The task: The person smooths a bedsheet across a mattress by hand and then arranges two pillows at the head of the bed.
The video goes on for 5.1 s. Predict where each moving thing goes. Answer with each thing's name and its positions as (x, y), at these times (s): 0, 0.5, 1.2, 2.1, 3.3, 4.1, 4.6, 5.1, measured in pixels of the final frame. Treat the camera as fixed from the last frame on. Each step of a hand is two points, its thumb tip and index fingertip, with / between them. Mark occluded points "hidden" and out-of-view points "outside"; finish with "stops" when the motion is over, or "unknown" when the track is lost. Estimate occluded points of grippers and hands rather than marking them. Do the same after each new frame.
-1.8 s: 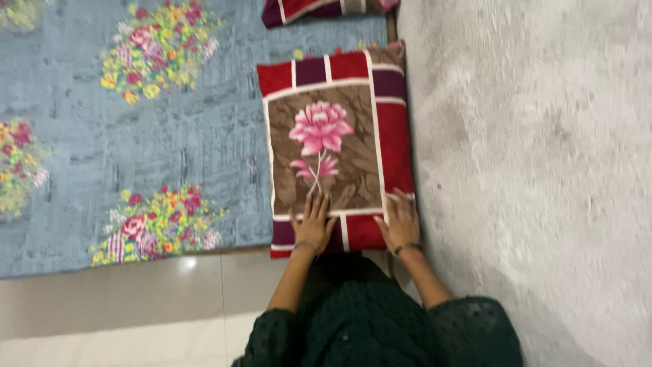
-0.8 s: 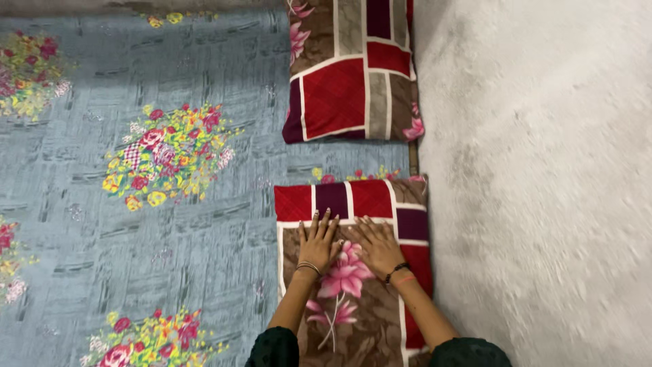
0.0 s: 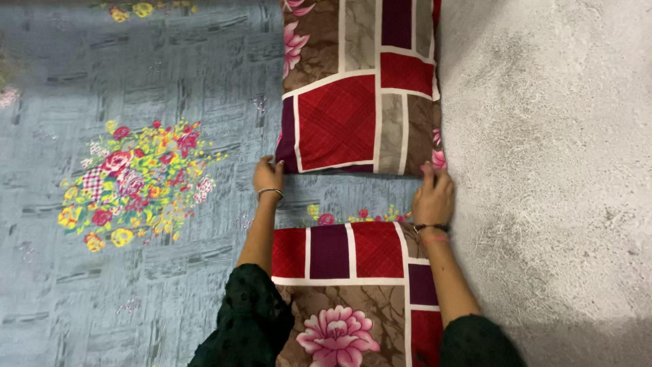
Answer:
left hand: (281, 162)/(270, 158) (274, 168)/(267, 170) (281, 176)/(274, 176) (276, 159)/(278, 162) (270, 139)/(254, 120) (333, 125)/(309, 98) (322, 189)/(308, 163) (330, 285)/(316, 257)
right hand: (421, 187)/(427, 164) (421, 172)/(420, 172) (424, 163)/(437, 144) (432, 161)/(433, 156) (398, 123)/(418, 92) (396, 136)/(423, 117) (370, 225)/(381, 196) (407, 268)/(429, 245)

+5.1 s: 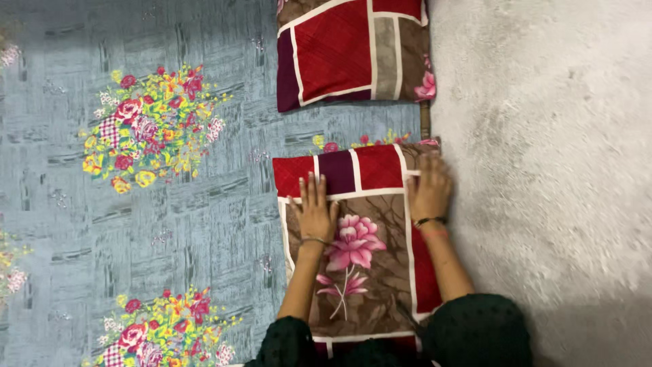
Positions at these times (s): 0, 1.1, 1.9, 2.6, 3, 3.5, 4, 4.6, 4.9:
patchwork pillow with central pink flower: (361, 250) (361, 250) (361, 250) (363, 222) (366, 229) (362, 238) (358, 243) (358, 251) (360, 254)
left hand: (339, 202)/(324, 179) (359, 354)/(356, 323) outside/(344, 365) (299, 361)/(292, 359) outside outside outside outside outside
right hand: (406, 181)/(424, 157) (387, 350)/(390, 318) outside/(421, 352) outside/(405, 362) outside/(405, 363) (433, 357)/(436, 353) (445, 361)/(445, 349) (444, 363)/(444, 359) (447, 365)/(446, 362)

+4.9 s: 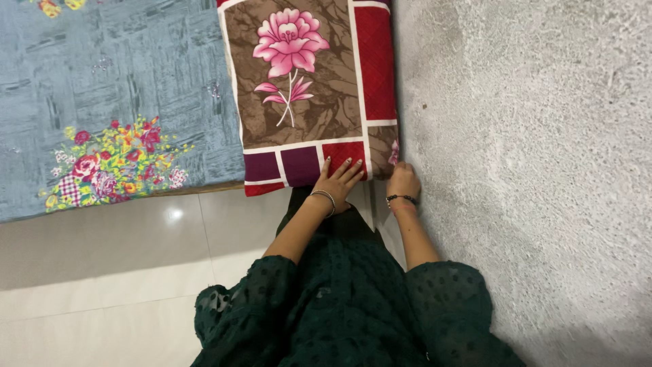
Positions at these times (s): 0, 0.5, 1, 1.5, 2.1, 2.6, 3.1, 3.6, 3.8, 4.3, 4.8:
left hand: (348, 209)/(362, 171) (308, 172)/(290, 142) (279, 174)/(272, 147) (178, 173)/(176, 145) (153, 127)/(150, 103) (149, 28)/(151, 14) outside outside outside outside outside
right hand: (398, 171)/(398, 169) (350, 163)/(365, 133) (286, 138)/(291, 105) (219, 165)/(223, 144) (167, 138)/(166, 118) (170, 57)/(171, 29) outside outside outside outside outside

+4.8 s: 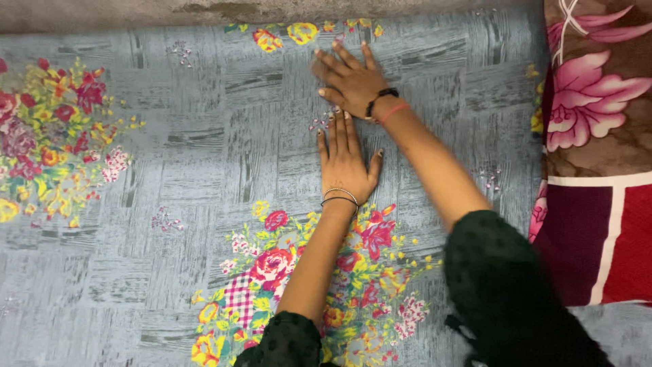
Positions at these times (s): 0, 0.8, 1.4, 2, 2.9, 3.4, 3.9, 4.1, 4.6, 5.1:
left hand: (379, 151)/(344, 114) (377, 151)/(339, 114) (378, 149)/(339, 112) (375, 145)/(349, 110) (352, 298)/(320, 260) (357, 292)/(331, 257) (345, 294)/(338, 262) (344, 292)/(340, 261) outside outside
right hand: (327, 91)/(322, 58) (466, 40)/(486, 14) (481, 79)/(517, 52) (456, 161)/(496, 131) (405, 203)/(418, 169) (438, 253)/(442, 223) (488, 320)/(541, 306) (376, 349)/(396, 316) outside outside

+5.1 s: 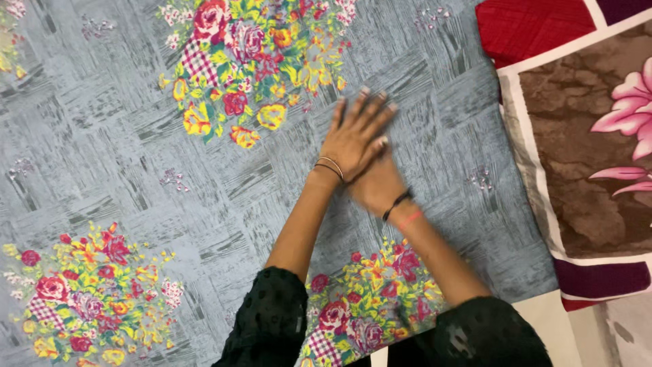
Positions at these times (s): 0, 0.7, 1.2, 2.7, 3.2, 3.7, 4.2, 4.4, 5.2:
left hand: (382, 142)/(389, 108) (392, 185)/(397, 152) (403, 234)/(414, 204) (316, 302)/(305, 275) (242, 281)/(223, 256) (215, 246)/(199, 218) (223, 172)/(214, 141) (163, 130)/(142, 99) outside
right hand: (349, 186)/(350, 151) (409, 208)/(414, 179) (397, 286)/(394, 277) (333, 354)/(336, 322) (276, 327)/(265, 297) (224, 282)/(212, 253) (225, 206)/(225, 180) (250, 138)/(264, 106) outside

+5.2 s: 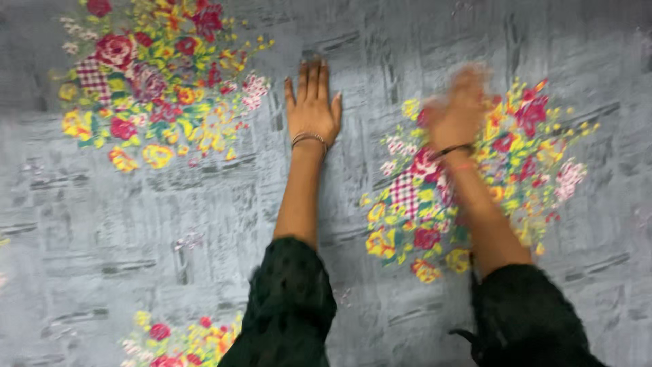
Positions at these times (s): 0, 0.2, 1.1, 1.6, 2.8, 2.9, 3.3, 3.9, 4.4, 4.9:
left hand: (341, 96)/(325, 63) (332, 79)/(318, 46) (311, 52)/(277, 19) (307, 46)/(267, 16) (301, 183)/(256, 156) (302, 184)/(259, 157) (299, 183)/(270, 155) (292, 226)/(276, 198) (268, 275)/(245, 251) (262, 284)/(249, 252)
right hand: (426, 108)/(459, 76) (338, 176)/(328, 139) unknown

